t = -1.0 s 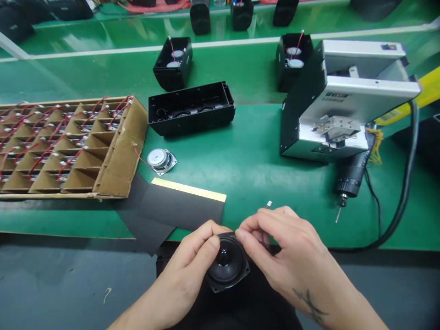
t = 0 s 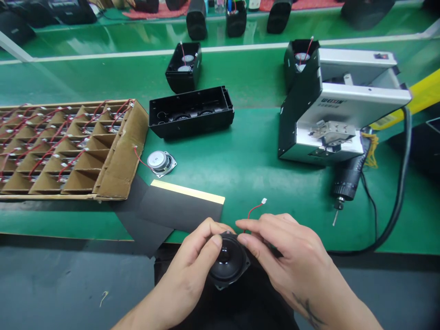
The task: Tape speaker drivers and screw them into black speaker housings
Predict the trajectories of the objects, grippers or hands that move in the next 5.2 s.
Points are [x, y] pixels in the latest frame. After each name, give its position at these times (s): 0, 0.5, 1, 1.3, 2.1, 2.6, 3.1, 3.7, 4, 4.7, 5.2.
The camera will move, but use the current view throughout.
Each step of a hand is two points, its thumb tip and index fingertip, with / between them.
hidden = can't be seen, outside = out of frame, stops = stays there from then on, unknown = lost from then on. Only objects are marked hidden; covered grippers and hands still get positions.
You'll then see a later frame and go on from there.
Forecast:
speaker driver with red wire: [228, 260] [228, 258] [226, 255] [221, 256] [220, 267] [220, 267] [220, 262] [220, 261] [220, 259] [229, 266] [229, 270]
left hand: [223, 232]/[232, 247] [224, 231]/[239, 244] [225, 229]/[234, 238] [213, 229]/[225, 235] [212, 242]/[221, 258] [210, 236]/[223, 254] [215, 234]/[222, 250] [216, 230]/[232, 245] [216, 231]/[229, 244] [222, 237]/[236, 247] [221, 239]/[235, 259]
right hand: [243, 233]/[237, 234] [245, 230]/[247, 247] [240, 233]/[240, 243] [234, 231]/[233, 233] [225, 226]/[237, 238] [226, 227]/[236, 240] [234, 229]/[241, 241] [241, 226]/[244, 245] [239, 229]/[241, 242] [241, 227]/[249, 237] [240, 230]/[245, 239]

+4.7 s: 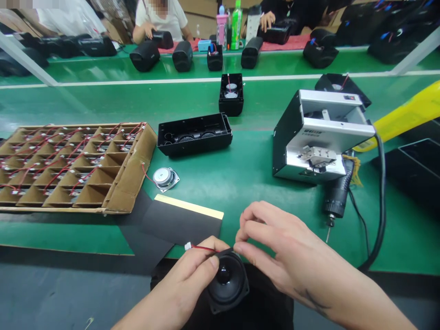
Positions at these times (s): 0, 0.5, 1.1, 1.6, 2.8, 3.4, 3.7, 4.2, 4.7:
speaker driver with red wire: [227, 280] [227, 284] [225, 283] [227, 282] [223, 263] [220, 269] [220, 285] [219, 288] [222, 287]
left hand: [221, 251]/[234, 262] [220, 253]/[233, 274] [222, 250]/[230, 270] [223, 248]/[233, 267] [217, 237]/[228, 246] [209, 254]/[224, 226] [212, 265]/[226, 243] [219, 273]/[240, 264] [218, 268]/[236, 256]
right hand: [238, 242]/[245, 252] [237, 245]/[241, 254] [236, 243]/[240, 254] [237, 245]/[240, 254] [231, 257]/[228, 229] [228, 254]/[219, 247] [230, 253]/[220, 236] [224, 257]/[233, 263] [226, 246]/[232, 251]

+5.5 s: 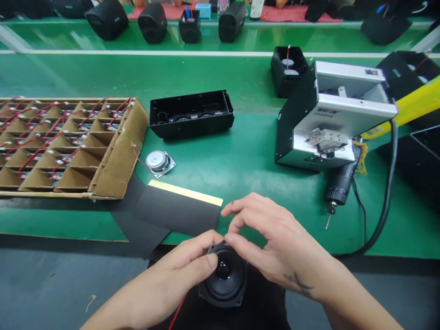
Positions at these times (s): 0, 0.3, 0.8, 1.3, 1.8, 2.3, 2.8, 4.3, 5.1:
speaker driver with red wire: [224, 274] [224, 272] [225, 270] [225, 269] [224, 262] [224, 261] [227, 261] [230, 252] [213, 263]
left hand: [223, 254]/[236, 250] [221, 250]/[234, 248] [223, 246]/[235, 250] [224, 243]/[230, 254] [224, 239]/[232, 249] [225, 237]/[233, 253] [227, 237]/[235, 250] [239, 228]/[241, 242] [199, 224]/[214, 242]
right hand: [230, 233]/[235, 241] [230, 233]/[237, 243] [229, 233]/[235, 242] [229, 235]/[238, 244] [232, 230]/[239, 236] [241, 230]/[246, 242] [244, 229]/[245, 241] [249, 228]/[249, 241] [231, 210]/[225, 205]

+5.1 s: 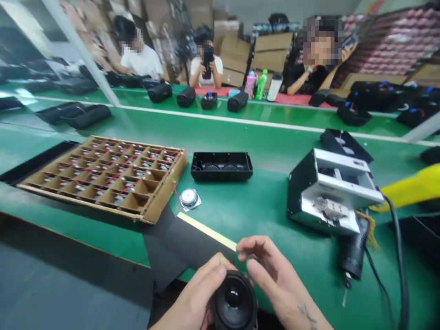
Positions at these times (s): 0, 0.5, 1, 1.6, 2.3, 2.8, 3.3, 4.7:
speaker driver with red wire: [234, 301] [177, 248] [139, 213] [164, 233] [227, 186] [229, 194] stops
speaker driver with red wire: [190, 199] [190, 199] [190, 199] [195, 184] [253, 191] [248, 198] stops
black speaker housing: [221, 166] [220, 169] [229, 188] [239, 185] stops
right hand: [251, 255]/[245, 249] [223, 172]/[221, 177] [223, 203]/[218, 191] [192, 183]/[189, 170] [261, 198]/[250, 181] [253, 202]/[244, 189] [256, 204]/[245, 191] [253, 201]/[246, 190]

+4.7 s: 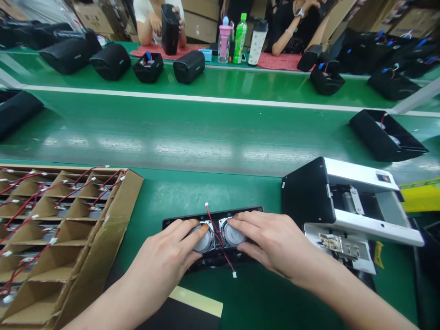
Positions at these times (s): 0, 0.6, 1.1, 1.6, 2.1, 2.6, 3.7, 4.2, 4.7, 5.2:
speaker driver with red wire: [203, 237] [204, 237] [202, 237] [215, 236] [241, 300] [261, 328] stops
speaker driver with red wire: [232, 233] [233, 233] [231, 231] [234, 230] [256, 283] [262, 290] stops
black speaker housing: [215, 240] [215, 240] [215, 240] [213, 232] [235, 289] [241, 296] stops
black electric screwdriver: hidden hidden hidden [397, 296] [352, 268] outside outside hidden hidden hidden
left hand: [195, 248]/[206, 231] [192, 252]/[207, 232] [183, 251]/[202, 228] [215, 246]/[237, 222] [227, 295]/[263, 282] outside/[270, 289] outside [256, 304]/[270, 277] [257, 298]/[269, 278] [261, 325]/[279, 282]
right hand: [239, 243]/[229, 226] [240, 244]/[229, 226] [238, 241]/[227, 223] [418, 321]/[382, 298] [351, 248]/[354, 247] unknown

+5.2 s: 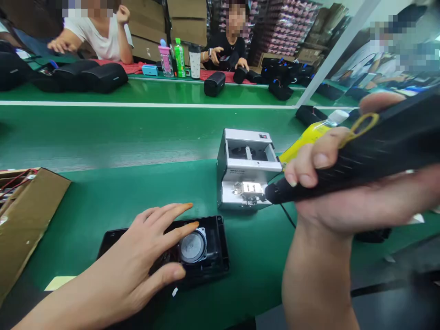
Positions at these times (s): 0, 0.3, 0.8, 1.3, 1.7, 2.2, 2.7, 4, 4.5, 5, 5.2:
black electric screwdriver: [364, 151] [385, 121] [378, 118] [382, 118] [382, 120] [393, 156] [281, 161] [225, 161] [214, 178] [382, 116] [369, 125]
left hand: [184, 268]/[199, 228] [169, 268]/[198, 240] [167, 266]/[198, 239] [166, 269]/[197, 239] [164, 270]/[198, 241] [167, 272]/[196, 240] [174, 273]/[197, 241] [175, 274]/[197, 240] [170, 271]/[199, 240] [185, 268]/[205, 236] [186, 273]/[203, 238]

